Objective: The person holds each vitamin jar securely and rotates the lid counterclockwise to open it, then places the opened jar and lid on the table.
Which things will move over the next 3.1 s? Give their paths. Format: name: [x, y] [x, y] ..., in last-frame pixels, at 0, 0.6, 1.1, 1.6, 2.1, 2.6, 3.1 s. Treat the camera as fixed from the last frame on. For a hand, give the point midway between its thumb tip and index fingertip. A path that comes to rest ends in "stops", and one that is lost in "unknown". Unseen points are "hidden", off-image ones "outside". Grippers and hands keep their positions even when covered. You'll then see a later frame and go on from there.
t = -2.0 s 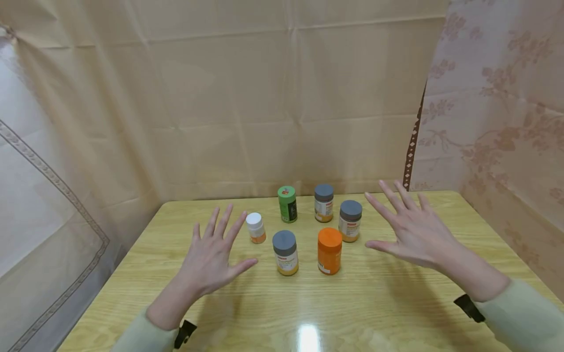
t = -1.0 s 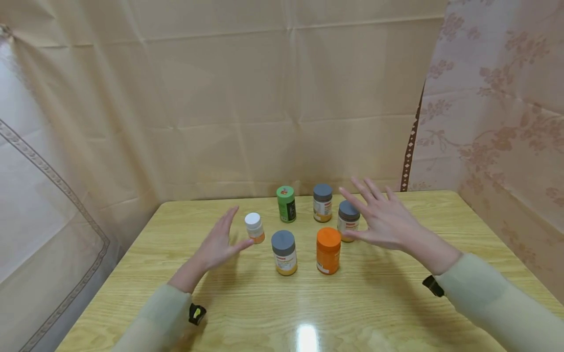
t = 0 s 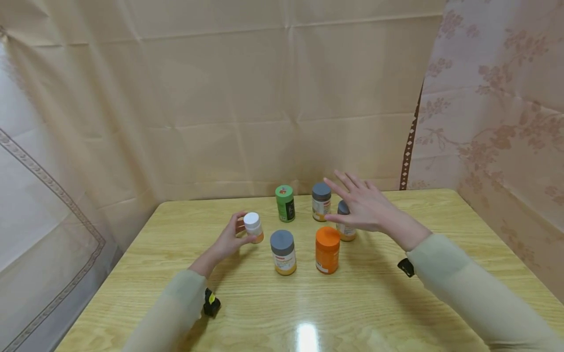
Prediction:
small white vitamin bottle with orange label: [254, 231] [254, 231] [250, 230] [242, 225] [242, 224] [239, 227] [242, 232]

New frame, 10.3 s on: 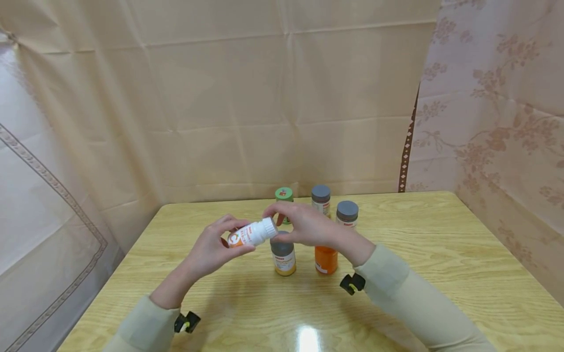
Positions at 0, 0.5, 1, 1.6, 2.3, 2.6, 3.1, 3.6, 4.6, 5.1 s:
small white vitamin bottle with orange label: [247, 236] [244, 237] [233, 238] [213, 239] [197, 240] [197, 242] [204, 245] [209, 246] stops
white bottle cap: [270, 228] [274, 224] [272, 223] [259, 228] [237, 239] [228, 247] [216, 262] [216, 275] [219, 280] [219, 283]
left hand: [254, 238] [251, 238] [239, 240] [218, 240] [200, 240] [200, 242] [205, 243] stops
right hand: [270, 229] [273, 226] [269, 225] [257, 229] [238, 242] [229, 250] [220, 265] [218, 277] [220, 280] [224, 274]

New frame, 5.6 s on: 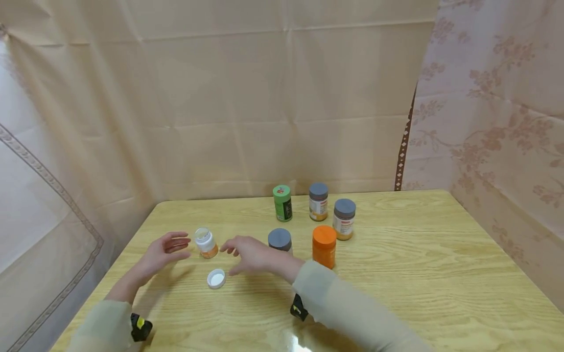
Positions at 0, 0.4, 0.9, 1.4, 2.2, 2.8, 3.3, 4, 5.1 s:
gray-lidded vitamin jar with white and yellow label: [280, 242] [280, 242] [280, 242] [280, 242] [280, 242] [280, 242] [280, 242] [284, 250] [266, 244]
left hand: [190, 243] [183, 241] [186, 237] [203, 234] [236, 230] [267, 237] [276, 243] [282, 249] [271, 242]
right hand: [226, 263] [231, 254] [248, 240] [275, 227] [318, 212] [340, 218] [356, 227] [372, 237] [354, 218]

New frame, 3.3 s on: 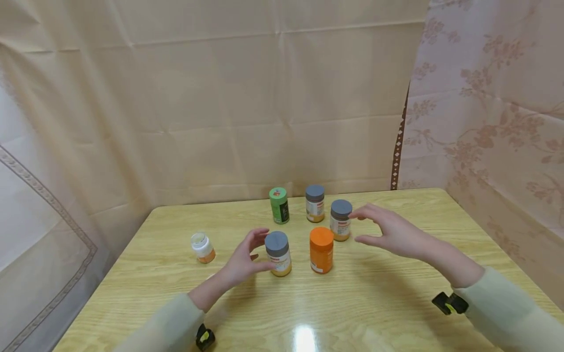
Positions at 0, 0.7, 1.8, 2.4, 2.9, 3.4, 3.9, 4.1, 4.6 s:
gray-lidded vitamin jar with white and yellow label: [279, 254] [279, 255] [262, 250] [249, 240] [248, 236] [249, 236] [253, 237] stops
left hand: [273, 246] [279, 252] [269, 245] [256, 236] [256, 235] [258, 236] [262, 238] [265, 239] [268, 239]
right hand: [353, 228] [369, 237] [350, 219] [330, 207] [313, 205] [296, 213] [282, 222] [280, 227] [276, 232]

